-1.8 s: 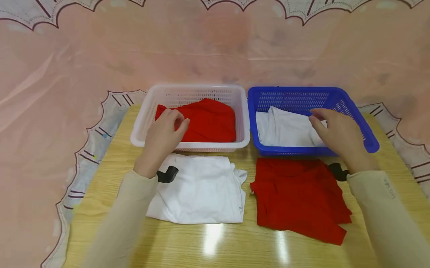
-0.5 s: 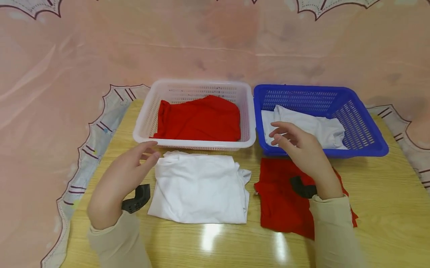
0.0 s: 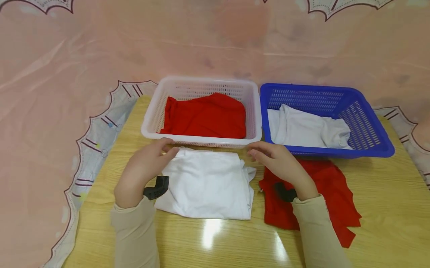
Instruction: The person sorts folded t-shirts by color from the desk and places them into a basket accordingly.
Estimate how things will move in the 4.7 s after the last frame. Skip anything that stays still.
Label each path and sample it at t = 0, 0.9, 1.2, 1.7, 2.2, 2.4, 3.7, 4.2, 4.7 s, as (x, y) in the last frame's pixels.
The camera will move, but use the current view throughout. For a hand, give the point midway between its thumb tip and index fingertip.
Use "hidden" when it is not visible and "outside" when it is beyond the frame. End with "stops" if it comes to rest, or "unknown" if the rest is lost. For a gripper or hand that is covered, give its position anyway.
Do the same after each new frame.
folded white t-shirt: (206, 183) (206, 183) (206, 182) (207, 186) (211, 186) (211, 186) (232, 160) (227, 149) (223, 147)
left hand: (173, 148) (167, 159) (178, 160) (178, 156) (181, 157) (185, 156) (193, 134) (183, 123) (179, 123)
right hand: (244, 153) (240, 156) (229, 166) (224, 178) (226, 170) (228, 171) (258, 153) (257, 139) (257, 136)

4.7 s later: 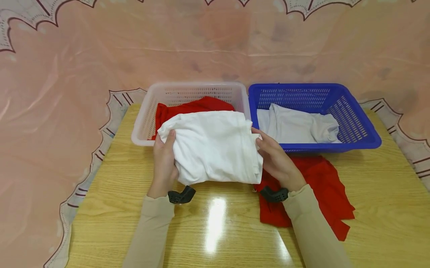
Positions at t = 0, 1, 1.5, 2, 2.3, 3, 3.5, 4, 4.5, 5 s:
folded white t-shirt: (212, 147) (213, 145) (212, 146) (213, 146) (213, 146) (214, 142) (220, 138) (232, 131) (244, 124) (257, 123)
left hand: (168, 126) (180, 131) (178, 134) (175, 133) (175, 133) (179, 130) (180, 126) (191, 118) (201, 109) (214, 108)
right hand: (246, 134) (244, 135) (244, 133) (251, 129) (249, 130) (244, 134) (252, 128) (266, 119) (281, 112) (296, 106)

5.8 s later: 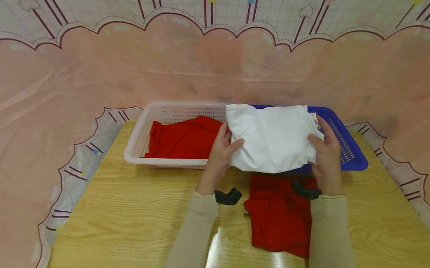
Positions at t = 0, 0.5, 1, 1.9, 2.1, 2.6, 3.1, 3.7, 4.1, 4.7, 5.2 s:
folded white t-shirt: (272, 138) (281, 141) (284, 142) (289, 143) (293, 140) (296, 136) (294, 136) (291, 141) stops
left hand: (234, 128) (243, 133) (251, 144) (261, 147) (263, 146) (265, 145) (268, 147) (267, 150) stops
right hand: (308, 126) (313, 128) (314, 134) (320, 133) (325, 133) (326, 130) (324, 132) (316, 139) stops

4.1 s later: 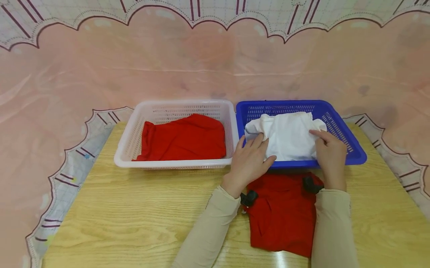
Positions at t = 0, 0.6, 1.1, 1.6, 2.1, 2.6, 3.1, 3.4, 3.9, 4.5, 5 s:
left hand: (267, 148) (266, 150) (265, 149) (265, 156) (266, 156) (267, 157) (268, 158) (269, 160) (265, 165) (248, 166) (231, 178)
right hand: (312, 133) (315, 132) (312, 132) (315, 132) (310, 137) (304, 138) (310, 134) (315, 134) (328, 143) (322, 167) (319, 178)

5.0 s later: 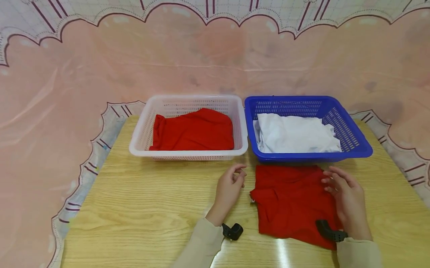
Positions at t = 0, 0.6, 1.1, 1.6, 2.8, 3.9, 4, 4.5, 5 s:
folded red t-shirt: (298, 203) (298, 203) (298, 203) (298, 203) (293, 209) (290, 205) (290, 204) (292, 203) (299, 194)
left hand: (241, 170) (243, 175) (250, 180) (253, 183) (258, 192) (258, 181) (257, 178) (264, 200) (264, 198)
right hand: (327, 170) (333, 172) (327, 174) (321, 176) (308, 178) (308, 178) (310, 178) (321, 181) (331, 174)

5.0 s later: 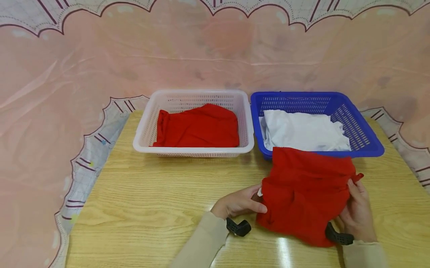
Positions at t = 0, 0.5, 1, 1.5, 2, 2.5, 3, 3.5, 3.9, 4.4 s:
folded red t-shirt: (306, 194) (304, 188) (299, 184) (292, 175) (294, 164) (293, 160) (285, 153) (273, 140) (260, 129) (243, 118)
left hand: (271, 198) (274, 187) (265, 178) (258, 168) (259, 163) (257, 156) (248, 149) (235, 138) (223, 129) (206, 119)

